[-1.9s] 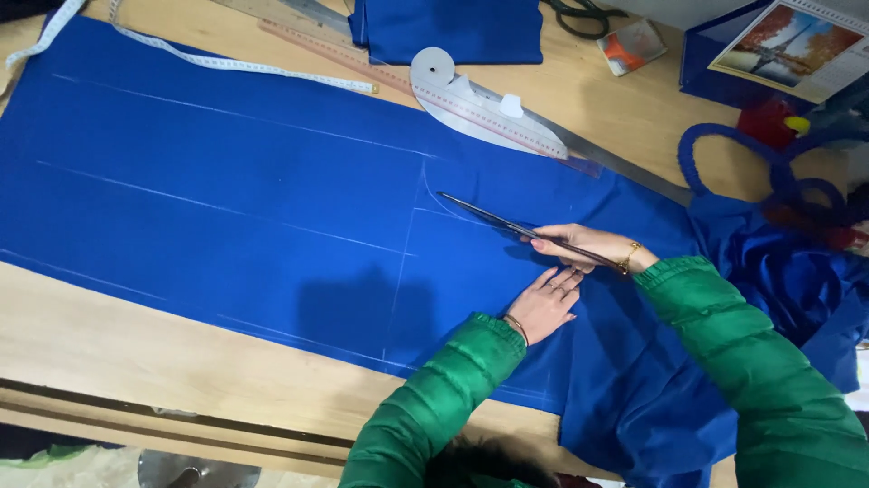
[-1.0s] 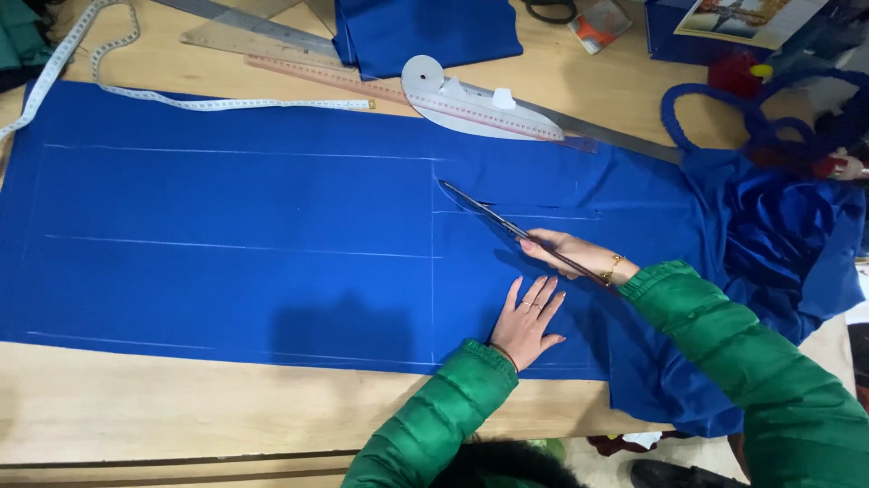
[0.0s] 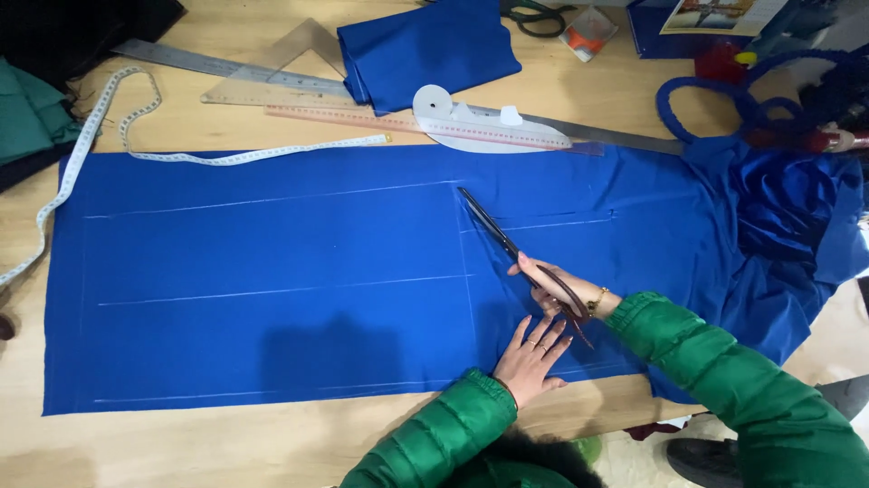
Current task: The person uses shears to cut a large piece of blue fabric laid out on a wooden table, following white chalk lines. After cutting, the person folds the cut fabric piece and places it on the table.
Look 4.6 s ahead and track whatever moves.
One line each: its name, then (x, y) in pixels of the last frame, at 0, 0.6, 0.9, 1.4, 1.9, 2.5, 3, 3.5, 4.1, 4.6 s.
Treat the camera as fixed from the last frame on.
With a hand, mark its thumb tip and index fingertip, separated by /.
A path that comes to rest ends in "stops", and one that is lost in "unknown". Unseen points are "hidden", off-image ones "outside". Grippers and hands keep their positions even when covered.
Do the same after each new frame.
large tailor's shears with brown handles: (517, 256) (497, 250) (491, 246) (492, 246) (535, 206) (501, 163) (501, 165) (469, 160) (444, 165) (433, 165)
left hand: (566, 383)/(571, 337) (566, 384)/(570, 337) (566, 384)/(569, 338) (565, 384)/(571, 338) (506, 248)/(474, 209) (506, 241)/(474, 200) stops
right hand: (518, 256)/(507, 277) (498, 249)/(492, 277) (491, 242)/(481, 272) (492, 239)/(486, 274) (546, 206)/(536, 215) (520, 165)/(502, 166) (518, 171)/(499, 168) (474, 166)/(458, 164) (448, 171)/(435, 169) (440, 171)/(429, 170)

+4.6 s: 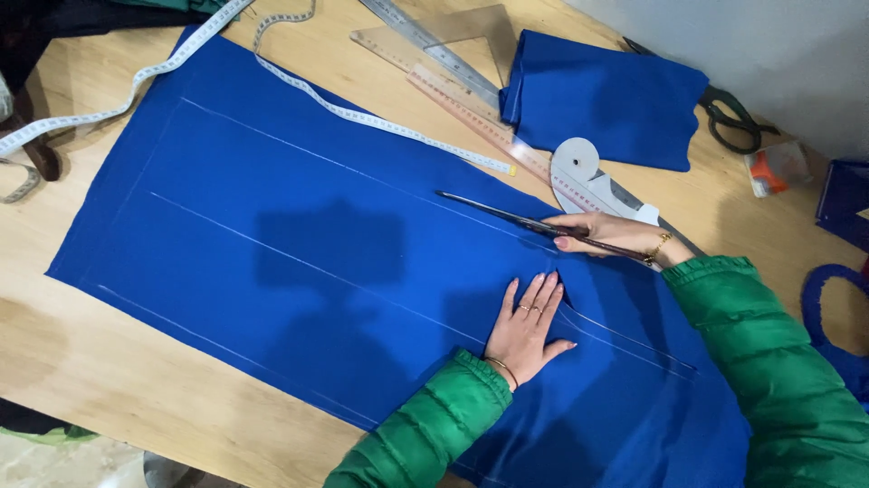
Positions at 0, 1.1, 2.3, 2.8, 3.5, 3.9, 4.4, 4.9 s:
large tailor's shears with brown handles: (546, 228) (487, 203) (414, 170) (382, 156) (342, 145) (338, 143) (315, 131) (288, 122)
left hand: (575, 344)/(563, 286) (472, 367)/(453, 310) (309, 383)/(282, 330) (311, 385)/(279, 329) (311, 391)/(276, 331) stops
right hand: (552, 241)/(536, 227) (498, 219)/(482, 208) (420, 184)/(412, 183) (386, 169)/(384, 164) (342, 151)/(349, 152) (333, 149)/(347, 146) (315, 142)/(320, 152) (283, 132)/(296, 136)

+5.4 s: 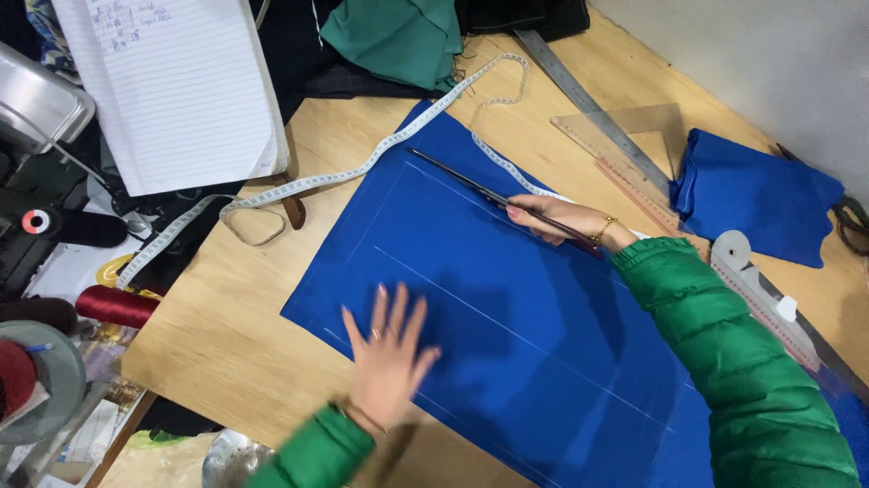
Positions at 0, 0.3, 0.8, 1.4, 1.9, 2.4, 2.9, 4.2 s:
large tailor's shears with brown handles: (504, 201) (502, 203) (489, 198) (493, 201) (613, 395) outside outside outside
blue fabric panel with chalk lines: (553, 357) (553, 357) (553, 357) (553, 357) (576, 375) (629, 394) (609, 389) (596, 402)
white measuring tape: (482, 104) (482, 103) (460, 86) (287, 450) stops
left hand: (442, 348)/(427, 299) (402, 200)/(388, 162) (366, 148)/(349, 113) (444, 264)/(434, 223) (525, 398)/(517, 336) (646, 413)/(626, 363) (526, 308)/(511, 263) (423, 452)/(422, 453)
right hand: (507, 211)/(500, 213) (504, 206)/(509, 223) (488, 203)/(485, 213) (491, 212)/(492, 212) (619, 417)/(590, 381) outside outside outside

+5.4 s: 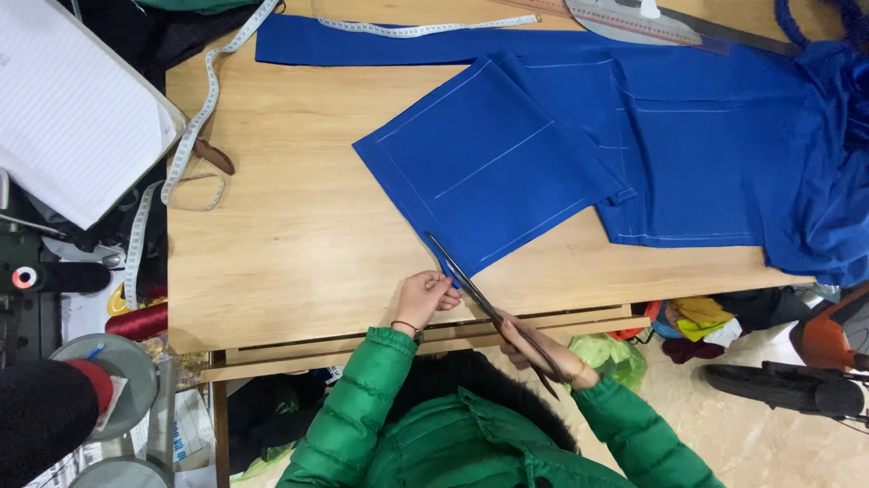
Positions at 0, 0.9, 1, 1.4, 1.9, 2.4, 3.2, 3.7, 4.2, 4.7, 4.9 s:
large tailor's shears with brown handles: (492, 312) (462, 279) (458, 274) (452, 269) (433, 242) (423, 229) (406, 214) (404, 215) (439, 258) (440, 290) (443, 304)
thin blue fabric strip: (444, 266) (434, 259) (432, 259) (430, 260) (428, 254) (420, 246) (406, 231) (405, 248) (363, 312) hidden hidden
left hand: (451, 279)/(450, 282) (450, 289)/(450, 291) (450, 289)/(450, 292) (450, 293)/(451, 296) (450, 294)/(449, 297) (450, 297)/(450, 300) (450, 298)/(449, 301) (449, 297)/(447, 299) (354, 394)/(358, 401) (296, 397)/(300, 399) (282, 377)/(274, 383)
right hand: (501, 319)/(483, 314) (474, 279)/(458, 283) (468, 272)/(457, 278) (460, 272)/(445, 277) (441, 235)/(444, 259) (424, 220)/(431, 238) (402, 205)/(415, 220) (404, 209)/(406, 229) (452, 260)/(425, 272) (464, 281)/(439, 317) (466, 294)/(449, 325)

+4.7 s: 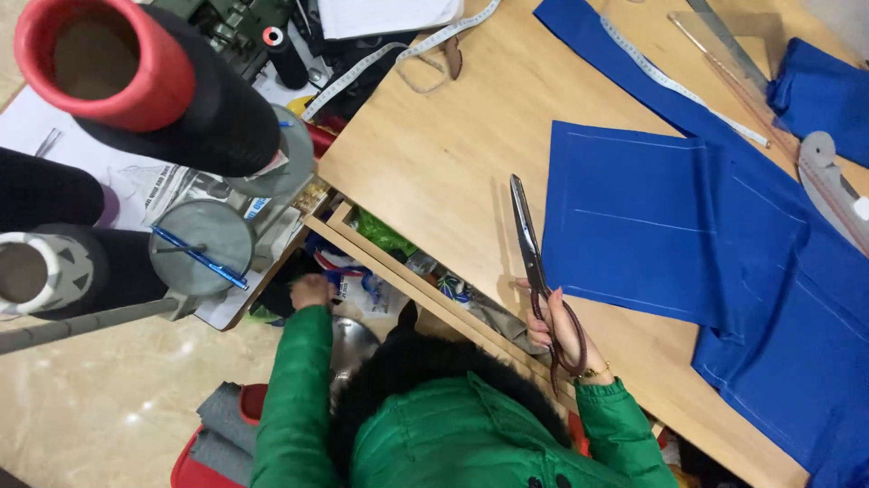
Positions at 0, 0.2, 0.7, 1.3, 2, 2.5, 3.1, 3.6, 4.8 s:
large tailor's shears with brown handles: (535, 272) (533, 284) (568, 323) (654, 360) (795, 372) (806, 369) stops
blue fabric panel with chalk lines: (713, 258) (713, 258) (713, 258) (691, 246) (693, 271) (652, 275) (697, 298) (648, 290) (624, 265)
left hand: (328, 273)/(328, 277) (334, 250)/(321, 250) (512, 236)/(497, 212) (486, 160)/(485, 150) (641, 232)/(629, 231) (534, 219)/(521, 178) (672, 280)/(671, 259) (612, 264)/(594, 247) (636, 287)/(642, 252)
right hand: (564, 280)/(512, 294) (563, 289)/(520, 305) (594, 348)/(553, 323) (687, 398)/(644, 358) (786, 374)/(801, 379) (798, 384)/(827, 383) (795, 383)/(818, 384) (745, 336)/(754, 334) (665, 283)/(672, 274)

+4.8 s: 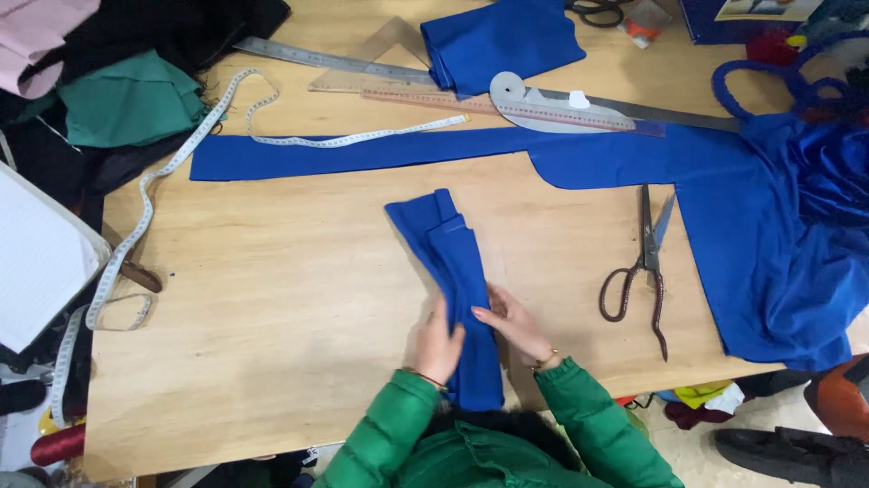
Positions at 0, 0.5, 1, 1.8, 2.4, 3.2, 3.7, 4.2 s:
large tailor's shears with brown handles: (649, 258) (649, 258) (649, 258) (618, 262) (420, 176) (411, 119) (417, 117) (388, 159)
blue fabric panel with chalk lines: (458, 291) (504, 257) (484, 9) stops
white French curve ruler: (554, 111) (554, 111) (554, 111) (554, 111) (554, 111) (554, 111) (558, 105) (581, 86)
long clear ruler with red markings: (511, 110) (511, 110) (511, 110) (511, 110) (511, 110) (511, 110) (523, 108) (550, 86)
left hand: (459, 323)/(443, 291) (510, 351)/(511, 304) (447, 347)/(437, 305) (455, 348)/(443, 301) (457, 351)/(442, 303) (461, 324)/(444, 279) (481, 166)/(466, 132) (443, 215)/(428, 193)
right hand: (472, 308)/(485, 281) (512, 251)/(504, 239) (529, 138)/(536, 121) (612, 326)/(624, 295) (465, 196)/(457, 173) (581, 157)/(590, 137) (552, 120)/(558, 93) (517, 145)/(513, 115)

